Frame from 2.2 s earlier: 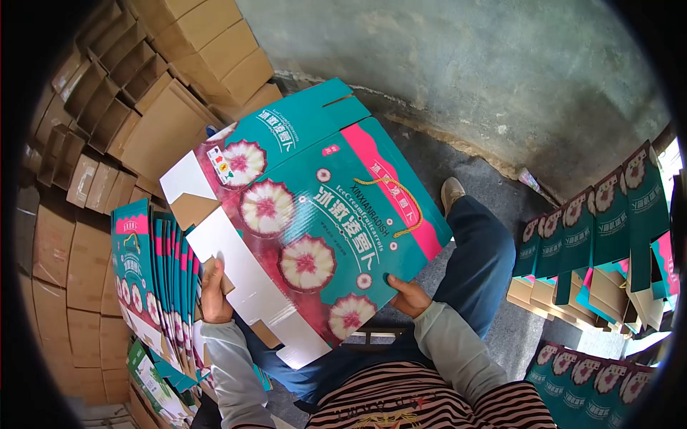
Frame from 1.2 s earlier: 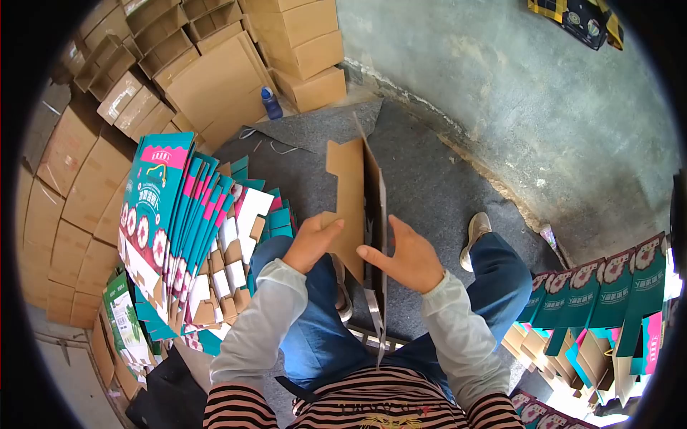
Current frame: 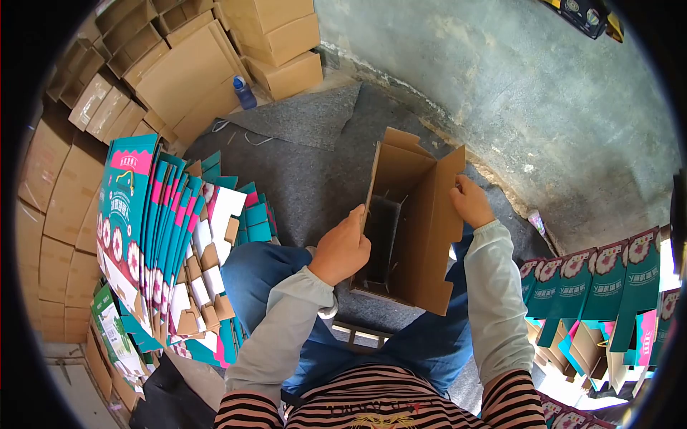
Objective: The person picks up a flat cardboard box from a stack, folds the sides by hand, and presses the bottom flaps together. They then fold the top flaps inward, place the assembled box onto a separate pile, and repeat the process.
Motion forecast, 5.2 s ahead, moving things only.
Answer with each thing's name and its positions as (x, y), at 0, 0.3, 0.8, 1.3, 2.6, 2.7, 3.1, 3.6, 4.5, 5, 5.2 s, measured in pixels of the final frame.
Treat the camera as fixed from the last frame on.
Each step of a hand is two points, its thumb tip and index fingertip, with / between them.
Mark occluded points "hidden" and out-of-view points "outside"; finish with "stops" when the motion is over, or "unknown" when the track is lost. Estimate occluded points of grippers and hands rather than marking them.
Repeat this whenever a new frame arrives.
teal and pink printed cardboard box: (410, 223) (407, 215) (405, 215) (396, 213) (388, 212) (397, 217) (426, 217) (433, 221) stops
left hand: (361, 238)/(358, 206) (365, 236)/(366, 197) (376, 249)/(384, 205) (371, 243)/(370, 201) (363, 226)/(332, 191) (361, 223)/(344, 187) (381, 235)/(385, 196) (406, 231)/(407, 201) (409, 233)/(415, 202) (413, 239)/(412, 213) (411, 245)/(410, 221)
right hand: (453, 189)/(454, 179) (441, 189)/(445, 165) (434, 183)/(436, 169) (414, 185)/(420, 169) (421, 227)/(414, 235) (428, 228)/(420, 236) (453, 218)/(449, 218) (450, 192)/(463, 163) (428, 281)/(436, 267) (426, 288)/(430, 284) (422, 278)/(431, 270)

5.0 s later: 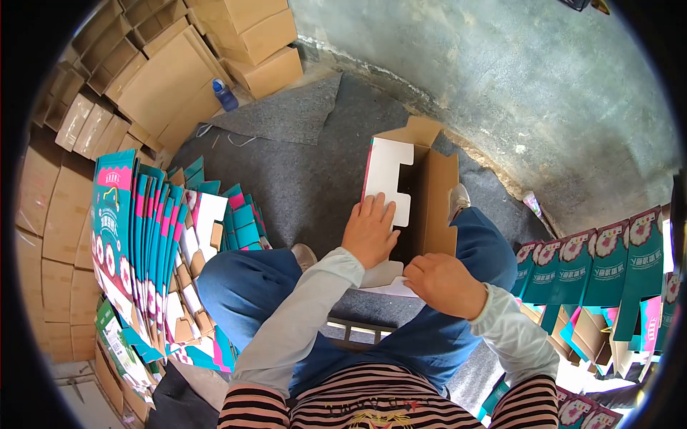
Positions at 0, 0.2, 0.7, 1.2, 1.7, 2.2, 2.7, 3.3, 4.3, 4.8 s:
teal and pink printed cardboard box: (410, 209) (412, 212) (409, 212) (405, 216) (382, 215) (364, 219) (369, 214) (371, 215) (373, 218) (376, 226)
left hand: (396, 232)/(393, 204) (394, 239)/(391, 214) (396, 275)/(394, 245) (431, 287)/(415, 267) (376, 284)/(377, 266) (343, 259)/(326, 237) (364, 272)/(350, 241) (363, 271)/(352, 244) (283, 239)/(279, 235) (306, 236)/(316, 233)
right hand: (409, 284)/(413, 280) (405, 273)/(415, 264) (428, 172)/(441, 144) (426, 176)/(431, 170) (444, 188)/(455, 191) (417, 197)/(438, 196) (410, 242)/(395, 202) (410, 244)/(396, 211) (441, 165)/(442, 163) (438, 157)/(420, 179)

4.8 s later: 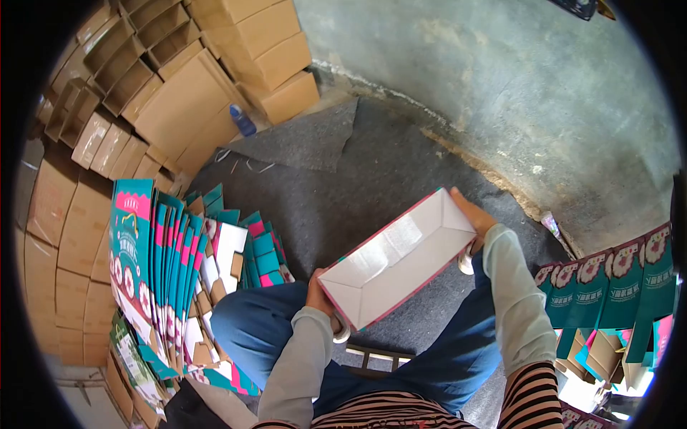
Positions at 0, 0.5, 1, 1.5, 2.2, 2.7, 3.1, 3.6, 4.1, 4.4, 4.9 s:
teal and pink printed cardboard box: (395, 260) (388, 224) (397, 261) (405, 267) stops
left hand: (326, 268)/(335, 266) (290, 260)/(306, 246) (327, 278)/(327, 270) (339, 267)/(327, 254) (348, 260)/(323, 254) (352, 258)/(329, 256) (350, 250)/(330, 255) (345, 239)/(321, 248) (352, 264)/(334, 261) (356, 273)/(336, 261) (355, 289)/(348, 263)
right hand: (456, 189)/(439, 211) (471, 221)/(466, 210) (458, 236)/(453, 239) (480, 226)/(469, 209) (448, 223)/(464, 211) (452, 216)/(466, 217) (452, 216)/(461, 218) (431, 240)/(441, 233) (461, 239)/(460, 227) (457, 240)/(460, 219) (453, 251)/(454, 234)

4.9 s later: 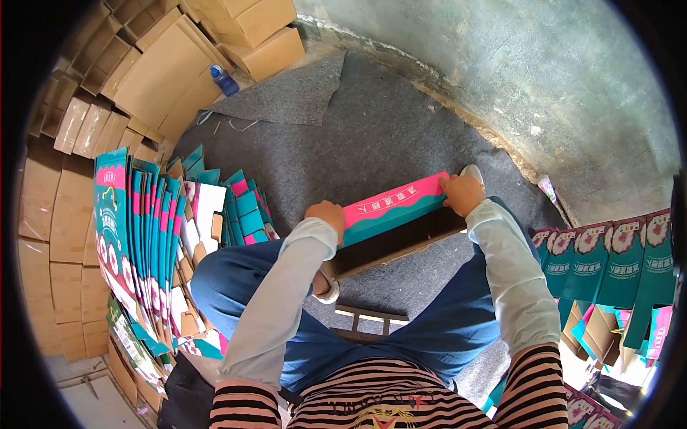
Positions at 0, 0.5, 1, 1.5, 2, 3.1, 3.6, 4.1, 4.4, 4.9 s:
teal and pink printed cardboard box: (393, 220) (392, 222) (394, 219) (390, 224) (388, 226) (388, 224) (394, 229) (377, 208) (363, 184) (379, 206)
left hand: (340, 245)/(333, 217) (337, 236)/(333, 224) (336, 233)/(334, 223) (328, 229)/(327, 216) (353, 257)/(336, 236) (348, 264)/(353, 244) (343, 290)/(338, 268) (334, 247)/(326, 234) (306, 217)/(303, 210) (277, 209)/(307, 212)
right hand: (446, 206)/(447, 188) (432, 198)/(439, 186) (445, 211)/(446, 207) (445, 213)/(443, 206) (444, 213)/(443, 203) (442, 212)/(442, 202) (468, 233)/(463, 213) (444, 204)/(442, 182) (444, 174)/(443, 152) (463, 167)/(444, 185)

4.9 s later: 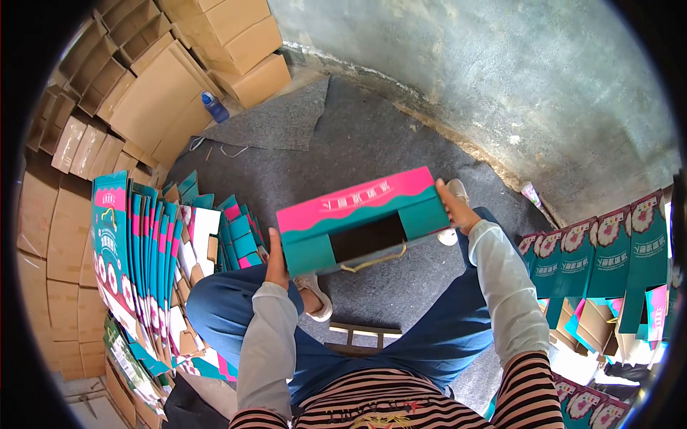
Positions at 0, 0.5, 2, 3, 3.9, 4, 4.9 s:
teal and pink printed cardboard box: (363, 223) (432, 181) (669, 269) hidden hidden hidden hidden
teal and pink printed cardboard box: (111, 247) (111, 247) (111, 247) (111, 247) (110, 249) (110, 249) (317, 246)
left hand: (269, 230)/(297, 233) (281, 202)/(316, 181) (666, 271)/(671, 241) (154, 302)/(136, 293) (131, 280)/(122, 264) (128, 281)/(120, 264) (265, 328)/(270, 318)
right hand: (440, 181)/(423, 200) (552, 185)/(536, 164) unknown

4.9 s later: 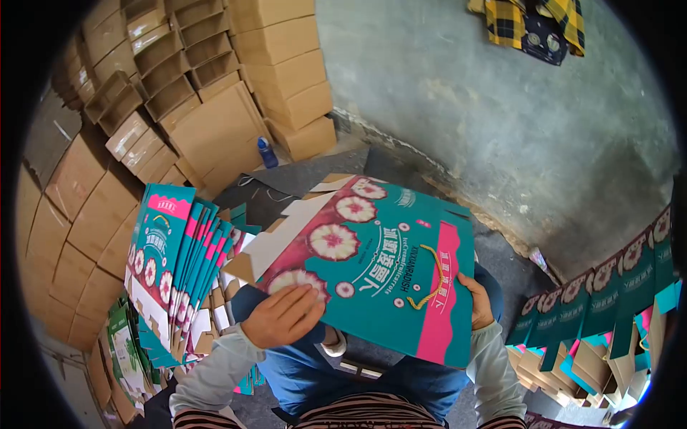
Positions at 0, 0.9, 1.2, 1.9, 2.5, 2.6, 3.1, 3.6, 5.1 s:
teal and pink printed cardboard box: (360, 263) (408, 223) (355, 231) (366, 227) (381, 263) (376, 270) (400, 266) (406, 269) (396, 260)
left hand: (309, 315)/(319, 304) (293, 211)/(312, 217) (256, 205)/(286, 204) (326, 222)/(345, 208) (357, 270)/(363, 254) (358, 266)/(361, 252) (379, 281)/(374, 245) (380, 282)/(378, 248) (389, 278)/(384, 244)
right hand: (459, 275)/(443, 269) (529, 272)/(517, 257) (478, 274)/(468, 263) (418, 232)/(402, 230) (408, 259)/(408, 263) (404, 267)/(404, 270) (429, 238)/(429, 232) (436, 232)/(439, 229) (396, 276)/(407, 271)

